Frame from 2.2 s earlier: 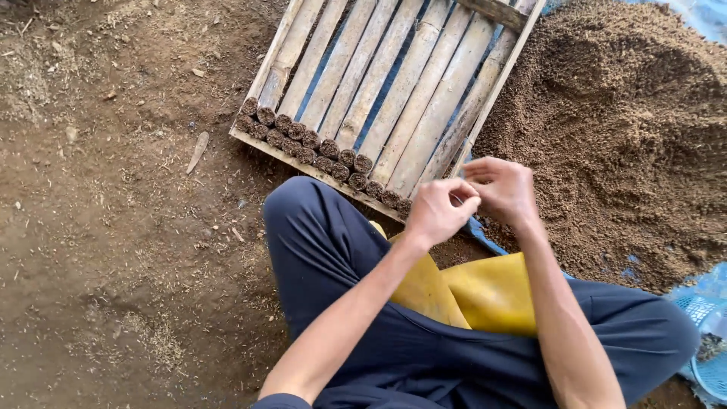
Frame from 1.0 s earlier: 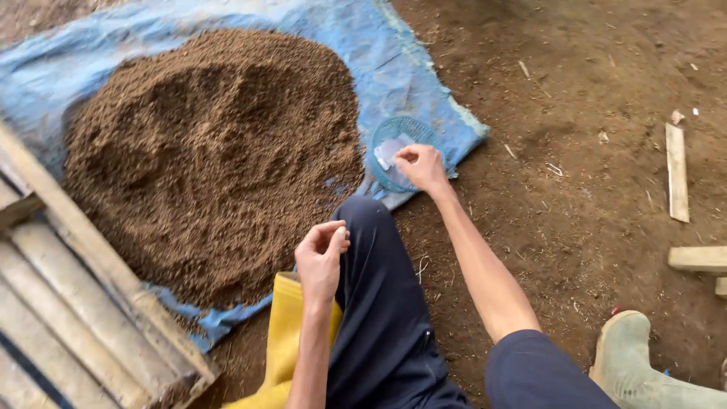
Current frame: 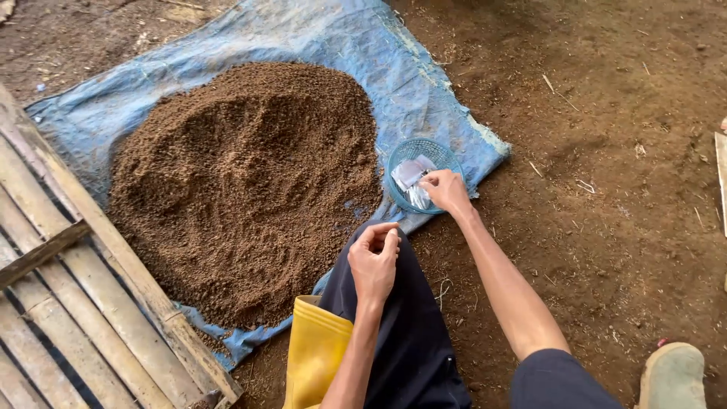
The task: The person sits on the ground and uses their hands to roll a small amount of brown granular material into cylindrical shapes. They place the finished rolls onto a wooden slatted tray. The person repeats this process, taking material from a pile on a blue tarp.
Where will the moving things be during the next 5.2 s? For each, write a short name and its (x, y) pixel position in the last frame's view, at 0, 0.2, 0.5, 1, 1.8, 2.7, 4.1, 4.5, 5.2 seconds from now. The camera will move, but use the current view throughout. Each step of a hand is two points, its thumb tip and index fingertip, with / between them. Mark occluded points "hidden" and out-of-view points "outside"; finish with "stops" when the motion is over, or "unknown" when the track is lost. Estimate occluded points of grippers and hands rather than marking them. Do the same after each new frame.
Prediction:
small clear plastic sleeve: (424, 185) (423, 178) (378, 210) (344, 224) (399, 193) (352, 220) (233, 348) (237, 345) (234, 340)
left hand: (394, 233)/(396, 224) (390, 232)/(390, 221) (377, 218)/(366, 211) (345, 221)/(340, 225) (398, 191)/(390, 190) (351, 218)/(342, 206) (230, 348)/(239, 345) (223, 346)/(235, 348) (231, 341)/(233, 335)
right hand: (420, 184)/(422, 185) (418, 188)/(422, 169) (379, 205)/(382, 198) (345, 212)/(341, 209) (412, 188)/(422, 174) (349, 208)/(347, 208) (233, 354)/(231, 350) (237, 337)/(240, 340) (235, 341)/(236, 331)

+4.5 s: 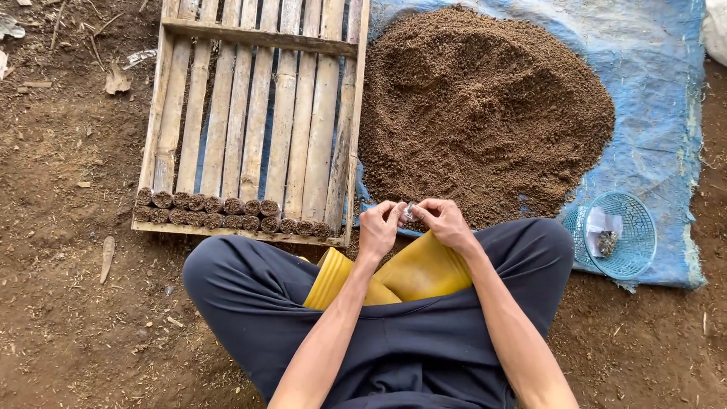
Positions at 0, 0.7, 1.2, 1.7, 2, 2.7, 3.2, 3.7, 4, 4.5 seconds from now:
small clear plastic sleeve: (408, 212) (407, 208) (409, 208) (405, 209) (406, 210) (404, 215) (402, 219) (402, 216) (394, 206) (385, 203)
left hand: (404, 204)/(407, 213) (407, 206)/(410, 204) (407, 211)/(409, 208) (403, 212)/(404, 209) (403, 213)/(406, 211) (398, 215)/(396, 213) (394, 215)/(394, 217) (399, 214)/(397, 214) (382, 206)/(386, 206) (376, 204)/(377, 203)
right hand: (411, 208)/(408, 212) (409, 209)/(410, 204) (411, 204)/(409, 206) (406, 210)/(409, 205) (406, 214)/(405, 205) (410, 214)/(413, 208) (410, 215)/(410, 208) (408, 215)/(409, 211) (412, 185)/(424, 169) (384, 172)/(400, 154)

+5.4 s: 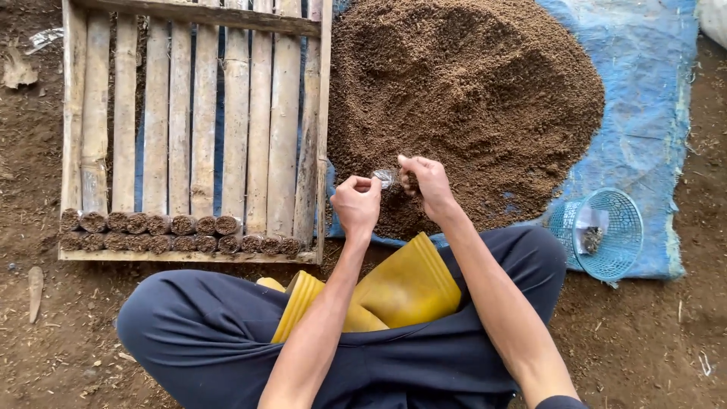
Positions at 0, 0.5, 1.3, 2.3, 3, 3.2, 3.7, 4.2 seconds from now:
small clear plastic sleeve: (384, 178) (380, 183) (387, 183) (397, 184) stops
left hand: (374, 184)/(377, 186) (376, 185)/(379, 187) (381, 186)/(382, 189) (394, 184)/(395, 188) stops
right hand: (398, 157)/(402, 174) (386, 179)/(389, 180) (406, 162)/(404, 172) (432, 141)/(431, 169) (428, 140)/(422, 172) (404, 158)/(403, 168) (404, 184)/(405, 183) (401, 186)/(398, 172)

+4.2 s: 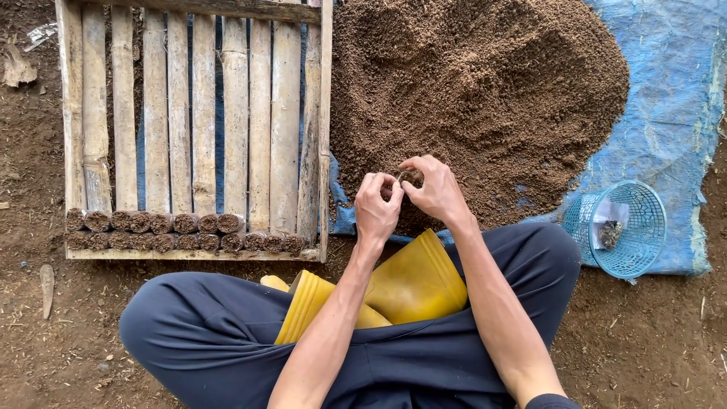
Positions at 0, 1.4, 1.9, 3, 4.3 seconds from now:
left hand: (395, 185)/(396, 188) (394, 190)/(393, 194) (386, 191)/(384, 193) (383, 193)/(379, 184) (385, 193)/(385, 191)
right hand: (405, 183)/(402, 168) (398, 181)/(397, 174) (397, 183)/(397, 179) (398, 184)/(396, 183) (396, 185)/(395, 190)

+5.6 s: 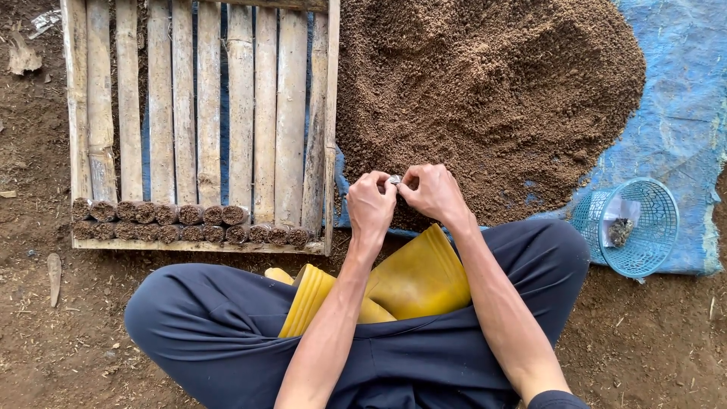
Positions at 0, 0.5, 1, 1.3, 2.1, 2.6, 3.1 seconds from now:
small clear plastic sleeve: (394, 181) (394, 181) (391, 185) (384, 187) (388, 190) (389, 195) (399, 188)
left hand: (387, 185)/(390, 182) (389, 186)/(389, 187) (385, 181)/(384, 186) (377, 183)/(377, 187) (389, 201)/(390, 208) (393, 202)/(395, 208) (400, 195)/(401, 207)
right hand: (399, 187)/(403, 192) (403, 182)/(400, 181) (395, 156)/(395, 129) (388, 165)/(389, 146) (413, 144)/(413, 156) (439, 136)/(430, 162) (431, 135)/(426, 157)

